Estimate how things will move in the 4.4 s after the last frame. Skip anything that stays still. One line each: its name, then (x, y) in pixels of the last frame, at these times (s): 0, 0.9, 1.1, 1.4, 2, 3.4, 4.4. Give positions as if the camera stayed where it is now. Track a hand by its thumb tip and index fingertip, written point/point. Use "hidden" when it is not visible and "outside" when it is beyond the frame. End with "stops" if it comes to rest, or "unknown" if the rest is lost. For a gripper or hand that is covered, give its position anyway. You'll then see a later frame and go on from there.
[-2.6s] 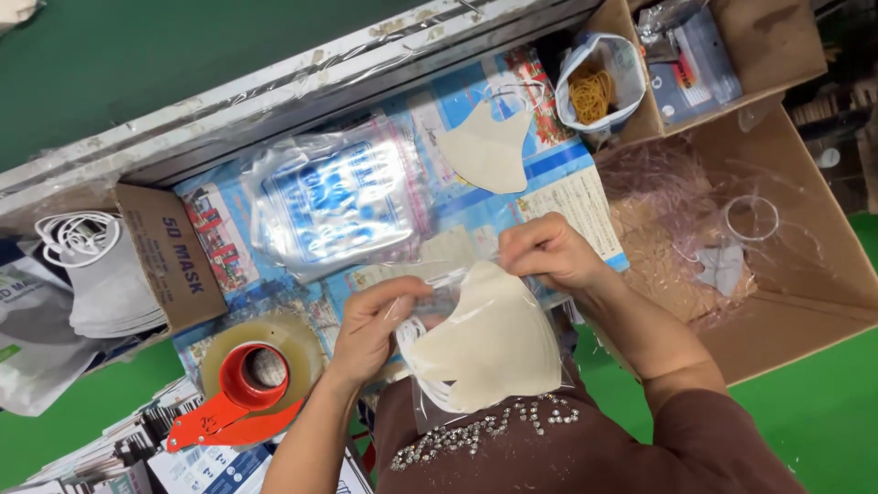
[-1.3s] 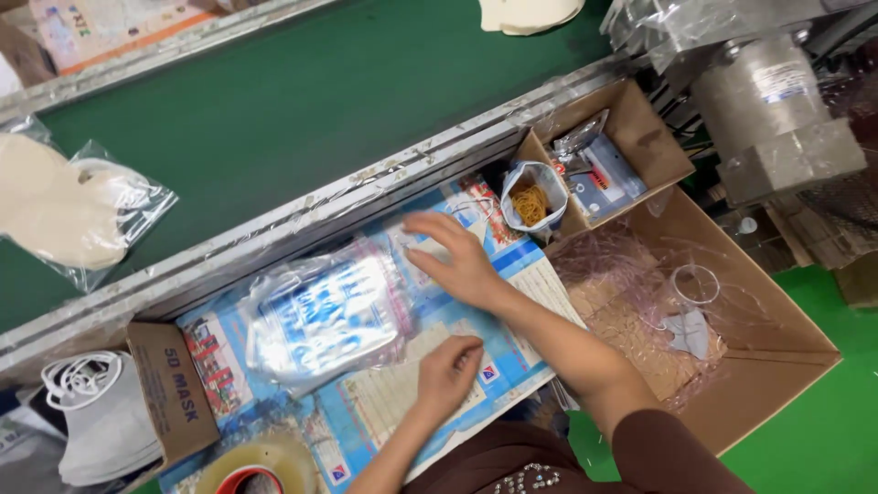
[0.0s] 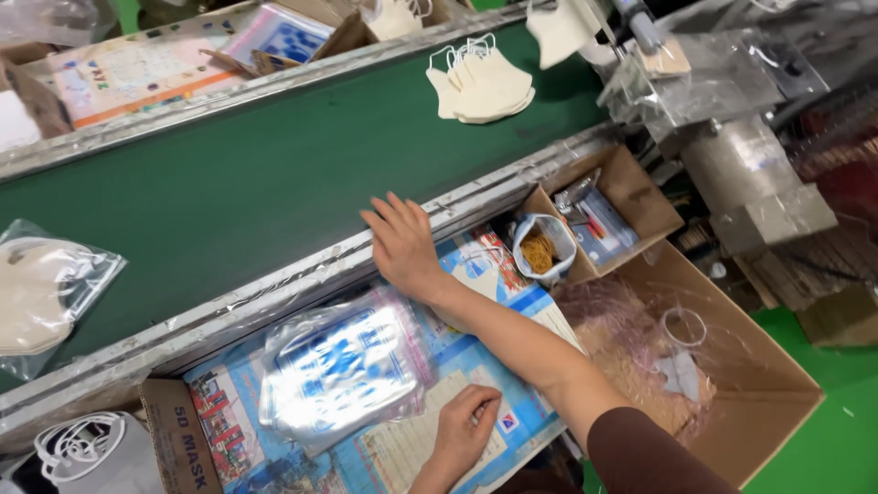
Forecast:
stack of cream masks: (483, 85) (405, 296) (409, 381) (425, 424) (445, 442) (416, 317) (431, 362)
clear plastic bag: hidden hidden hidden hidden hidden (324, 359) (384, 405)
left hand: (495, 400)/(496, 393) (405, 381)/(348, 344) (412, 405)/(393, 383) (441, 458)/(414, 408) (444, 456)/(424, 415) (352, 344)/(350, 344) (386, 394)/(369, 372)
right hand: (376, 235)/(366, 210) (440, 298)/(425, 265) (448, 406)/(423, 349) (452, 438)/(435, 390) (449, 439)/(434, 395) (408, 351)/(407, 335) (428, 395)/(426, 358)

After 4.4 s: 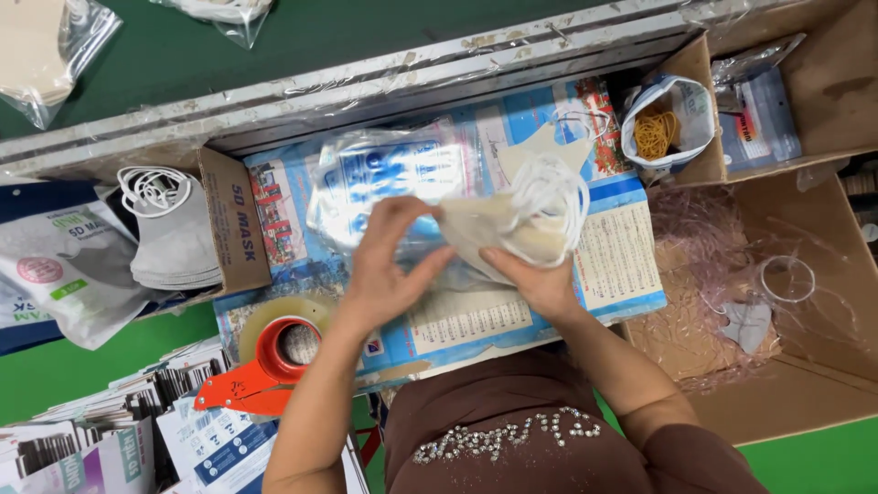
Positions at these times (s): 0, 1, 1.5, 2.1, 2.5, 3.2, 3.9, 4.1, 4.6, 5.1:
stack of cream masks: (510, 226) (502, 312) (503, 313) (502, 314) (515, 293) (539, 342) (464, 209) outside outside outside
clear plastic bag: (446, 254) (496, 300) (495, 299) (495, 299) (509, 282) (532, 337) (455, 211) (221, 9) outside outside
left hand: (451, 244)/(439, 213) (501, 297)/(491, 263) (486, 292)/(476, 254) (477, 298)/(457, 231) (466, 273)/(484, 250) (442, 318)/(459, 315) (377, 224)/(379, 210) (298, 135)/(263, 99) (551, 289)/(555, 283) (560, 284)/(566, 277)
right hand: (489, 254)/(501, 217) (513, 293)/(504, 283) (507, 267)/(503, 249) (515, 240)/(511, 222) (711, 313)/(727, 303) (561, 299)/(555, 299) (629, 205)/(639, 191) (558, 223)/(558, 209) (518, 36)/outside (536, 30)/outside

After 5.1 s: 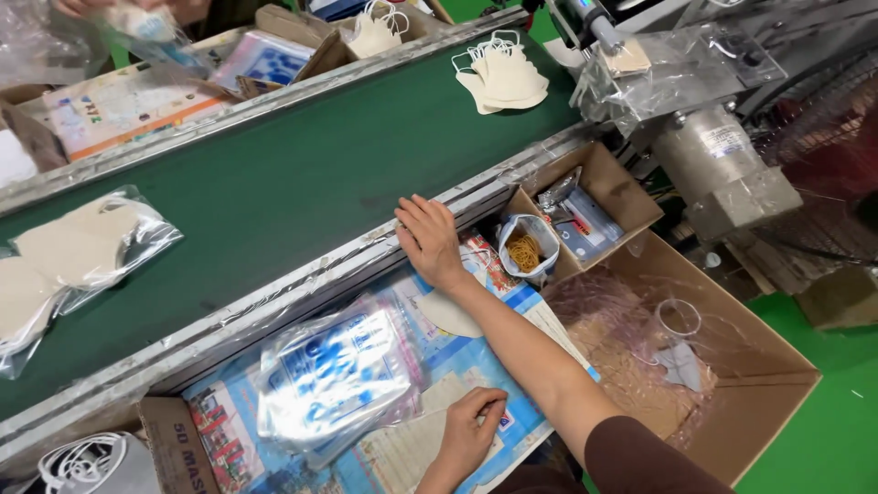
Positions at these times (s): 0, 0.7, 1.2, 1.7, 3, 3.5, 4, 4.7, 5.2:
stack of cream masks: (505, 78) (505, 78) (427, 112) (363, 208) (397, 445) (427, 452) (394, 409) (371, 343) (387, 369)
clear plastic bag: hidden hidden hidden hidden (310, 383) (310, 383) (310, 383) (303, 371) (371, 426)
left hand: (502, 405)/(504, 397) (499, 408)/(503, 400) (501, 412)/(504, 404) (454, 407)/(419, 361) (446, 477)/(431, 445) (452, 486)/(445, 450) (408, 434)/(404, 417) (334, 379)/(328, 373) (378, 417)/(371, 404)
right hand: (399, 230)/(399, 210) (401, 234)/(401, 215) (402, 158)/(421, 100) (432, 216)/(419, 198) (440, 463)/(421, 414) (445, 448)/(419, 414) (446, 452)/(421, 411) (408, 381)/(401, 368) (418, 409)/(412, 396)

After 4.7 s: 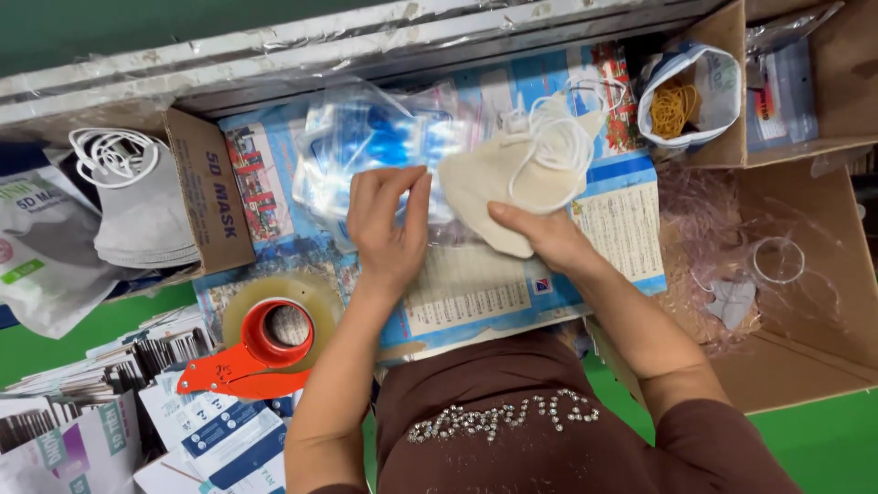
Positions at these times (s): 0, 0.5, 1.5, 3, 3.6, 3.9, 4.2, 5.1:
stack of cream masks: (514, 176) (525, 217) (486, 329) (526, 330) (537, 321) (550, 334) (524, 351) (440, 87)
clear plastic bag: (384, 151) (447, 254) (481, 312) (512, 309) (520, 301) (536, 316) (513, 342) (409, 76)
left hand: (421, 178)/(417, 170) (462, 249)/(459, 231) (503, 317)/(492, 280) (497, 307)/(481, 232) (478, 268)/(496, 251) (477, 277)/(501, 260) (439, 297)/(459, 280) (326, 114)/(300, 112)
right hand: (495, 208)/(489, 186) (493, 242)/(491, 224) (499, 305)/(491, 290) (504, 246)/(503, 225) (696, 284)/(703, 290) (574, 282)/(561, 252) (551, 289)/(543, 286) (593, 201)/(595, 178)

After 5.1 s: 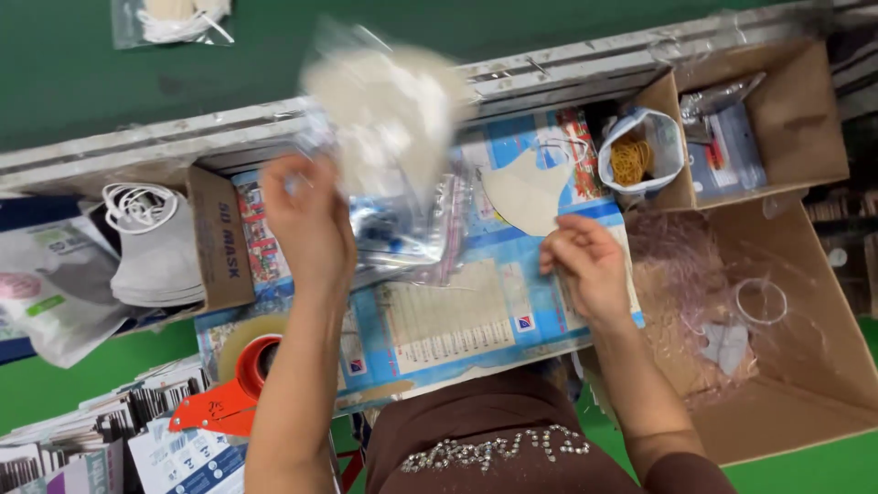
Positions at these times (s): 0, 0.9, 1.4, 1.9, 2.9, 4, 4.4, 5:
stack of cream masks: (387, 113) outside outside outside hidden hidden hidden hidden
clear plastic bag: (381, 121) outside outside outside hidden hidden hidden hidden
stack of cream masks: hidden outside outside outside (446, 285) (467, 310) (488, 280) (490, 335)
left hand: (327, 167)/(306, 166) (535, 290)/(541, 282) (536, 293)/(542, 285) (535, 293)/(541, 288) (465, 316)/(442, 269) (452, 385)/(446, 334) (460, 347)/(468, 319) (485, 352)/(489, 325)
right hand: (566, 240)/(566, 220) (487, 86)/(513, 40) (491, 86)/(517, 42) outside (473, 313)/(471, 264) (480, 342)/(474, 311) (494, 340)/(497, 298) (481, 340)/(471, 296)

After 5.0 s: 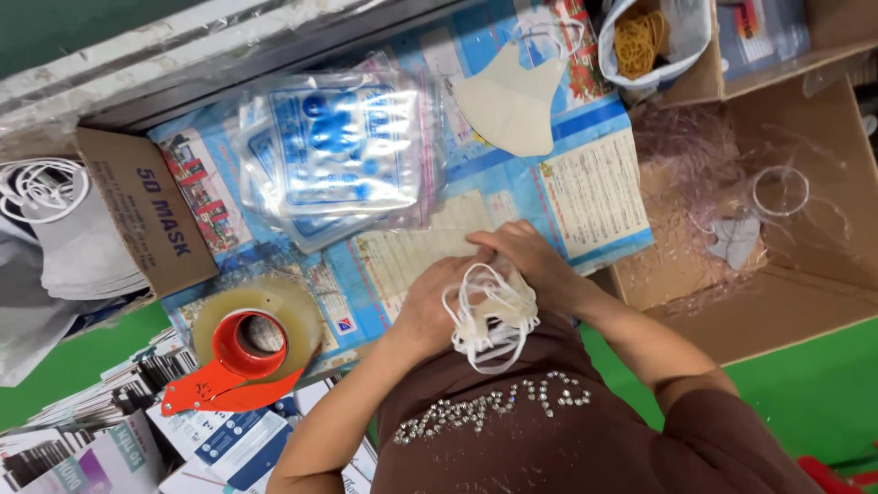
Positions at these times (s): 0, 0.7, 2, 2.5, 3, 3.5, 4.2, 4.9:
stack of cream masks: (491, 313) (450, 122) (459, 265) (450, 271) (468, 272) (474, 330) (476, 297) (488, 322)
clear plastic bag: (343, 148) (322, 132) (449, 271) (449, 264) (457, 261) (463, 305) (473, 274) (481, 318)
left hand: (487, 299)/(491, 271) (393, 138)/(386, 130) (479, 312)/(471, 249) (471, 276)/(454, 250) (450, 280)/(446, 254) (470, 295)/(441, 215) (444, 252)/(464, 222) (406, 281)/(421, 276)
right hand: (483, 285)/(468, 237) (440, 157)/(444, 125) (459, 286)/(445, 244) (484, 255)/(482, 249) (549, 203)/(565, 172) (460, 230)/(451, 205) (705, 249)/(709, 237) (543, 257)/(534, 259)

